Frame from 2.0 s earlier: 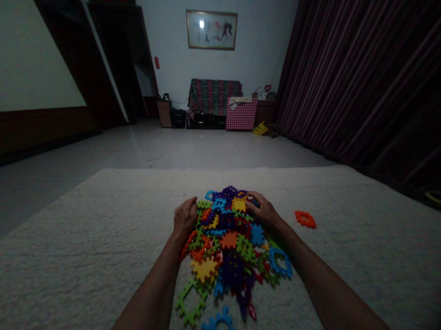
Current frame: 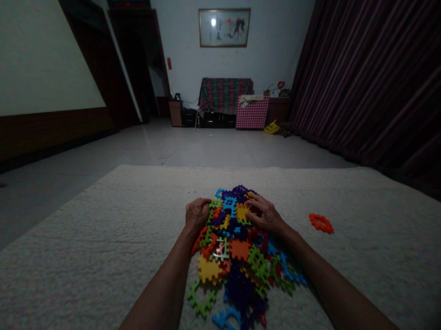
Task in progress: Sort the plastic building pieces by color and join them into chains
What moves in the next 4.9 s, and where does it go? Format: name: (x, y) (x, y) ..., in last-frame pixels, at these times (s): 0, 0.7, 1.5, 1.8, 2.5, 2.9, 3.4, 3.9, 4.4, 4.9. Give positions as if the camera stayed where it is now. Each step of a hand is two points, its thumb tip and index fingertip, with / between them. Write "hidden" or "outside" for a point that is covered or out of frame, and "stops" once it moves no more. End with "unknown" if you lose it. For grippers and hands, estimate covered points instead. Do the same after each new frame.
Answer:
small orange plastic piece: hidden hidden hidden hidden hidden hidden hidden (224, 208) (294, 206) (319, 219)
left hand: (206, 205)/(212, 202) (206, 206)/(212, 204) (205, 204)/(209, 202) (205, 204)/(210, 202) (206, 205)/(210, 203) (202, 200)/(205, 196) (197, 198)/(199, 193) (198, 199)/(201, 194) (201, 200)/(201, 194) (202, 201)/(200, 195)
right hand: (247, 213)/(244, 205) (262, 203)/(256, 201) (259, 203)/(254, 202) (252, 201)/(248, 199) (265, 203)/(261, 201) (247, 211)/(237, 206) (215, 217)/(214, 212) (230, 200)/(226, 198) (300, 202)/(297, 199) (314, 223)/(322, 213)

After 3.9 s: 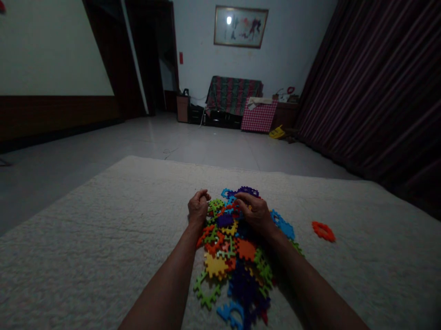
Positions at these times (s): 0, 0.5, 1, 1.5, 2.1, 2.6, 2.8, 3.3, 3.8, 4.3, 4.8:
pile of multicolored plastic building pieces: (243, 250) (243, 250) (243, 250) (243, 250) (243, 250) (243, 250) (243, 250) (244, 249) (245, 250) (250, 251) (254, 253)
small orange plastic piece: (232, 207) (299, 212) (323, 228) (320, 227) hidden hidden hidden hidden hidden hidden hidden
orange hollow square piece: hidden hidden hidden hidden hidden hidden hidden hidden hidden (237, 216) (257, 230)
green hollow square piece: hidden hidden hidden hidden hidden hidden hidden (217, 204) (215, 205) (199, 218) (199, 218)
left hand: (205, 196)/(208, 192) (208, 198)/(208, 192) (209, 198)/(207, 192) (207, 197)/(207, 191) (220, 209)/(214, 197) (205, 203)/(206, 201) (211, 207)/(207, 206) (215, 207)/(211, 197) (210, 205)/(211, 195) (233, 209)/(235, 200) (249, 219)/(251, 211)
right hand: (239, 201)/(234, 198) (307, 209)/(303, 206) (317, 231)/(326, 222) (317, 231)/(319, 225) (302, 225)/(300, 219) (302, 226)/(297, 220) (302, 226)/(298, 221) (301, 225)/(297, 221) (301, 225)/(297, 221) (277, 226)/(272, 219) (265, 230)/(260, 225)

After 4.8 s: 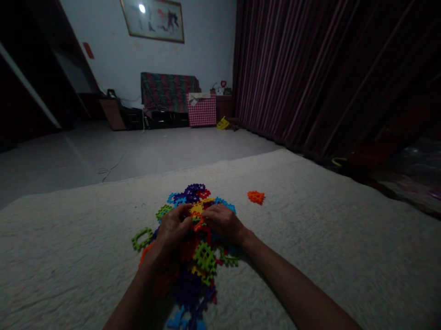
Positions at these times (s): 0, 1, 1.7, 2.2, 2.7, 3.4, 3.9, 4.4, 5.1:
orange hollow square piece: (200, 224) hidden (240, 199) stops
bunch of orange toothed pieces: (147, 256) (147, 256) (147, 256) (155, 268) (151, 266) (170, 268) (190, 248) (191, 250) (256, 205)
left hand: (191, 217)/(193, 207) (147, 218)/(148, 216) unknown

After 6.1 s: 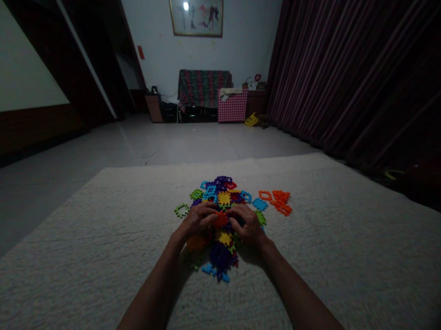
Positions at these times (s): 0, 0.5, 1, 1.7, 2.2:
orange solid square piece: (220, 220) (231, 207) (283, 198) (279, 195) (279, 195)
left hand: (217, 216)/(219, 218) (211, 206)/(215, 205) (192, 200)/(195, 199) (201, 225)/(209, 210) (200, 215)/(204, 204)
right hand: (232, 218)/(228, 217) (238, 210)/(237, 212) (273, 196)/(272, 200) (211, 236)/(209, 236) (209, 231)/(207, 226)

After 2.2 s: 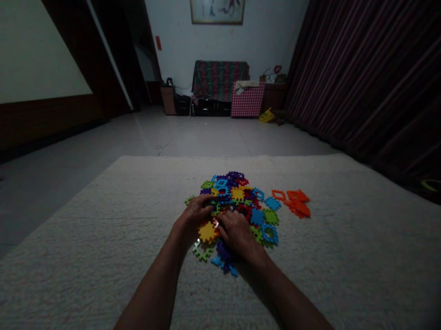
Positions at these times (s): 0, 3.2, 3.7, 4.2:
orange notched plastic piece: hidden (246, 198) (298, 189) (301, 199)
right hand: (219, 225)/(217, 220) (248, 201)/(248, 200) (291, 192)/(292, 199) (261, 202)/(261, 201)

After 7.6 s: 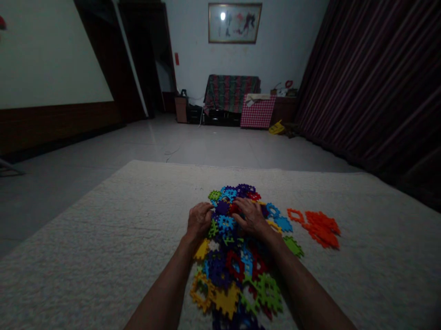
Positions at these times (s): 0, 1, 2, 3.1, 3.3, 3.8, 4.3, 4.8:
left hand: (209, 212)/(216, 208) (209, 209)/(215, 208) (204, 207)/(209, 204) (205, 208)/(210, 205) (205, 208)/(210, 205) (205, 207)/(209, 205) (205, 216)/(207, 209) (220, 273)/(216, 249)
right hand: (235, 214)/(232, 205) (232, 217)/(229, 210) (221, 207)/(217, 202) (260, 223)/(255, 215) (261, 220)/(254, 213) (273, 218)/(268, 209) (285, 251)/(282, 237) (278, 268)/(280, 251)

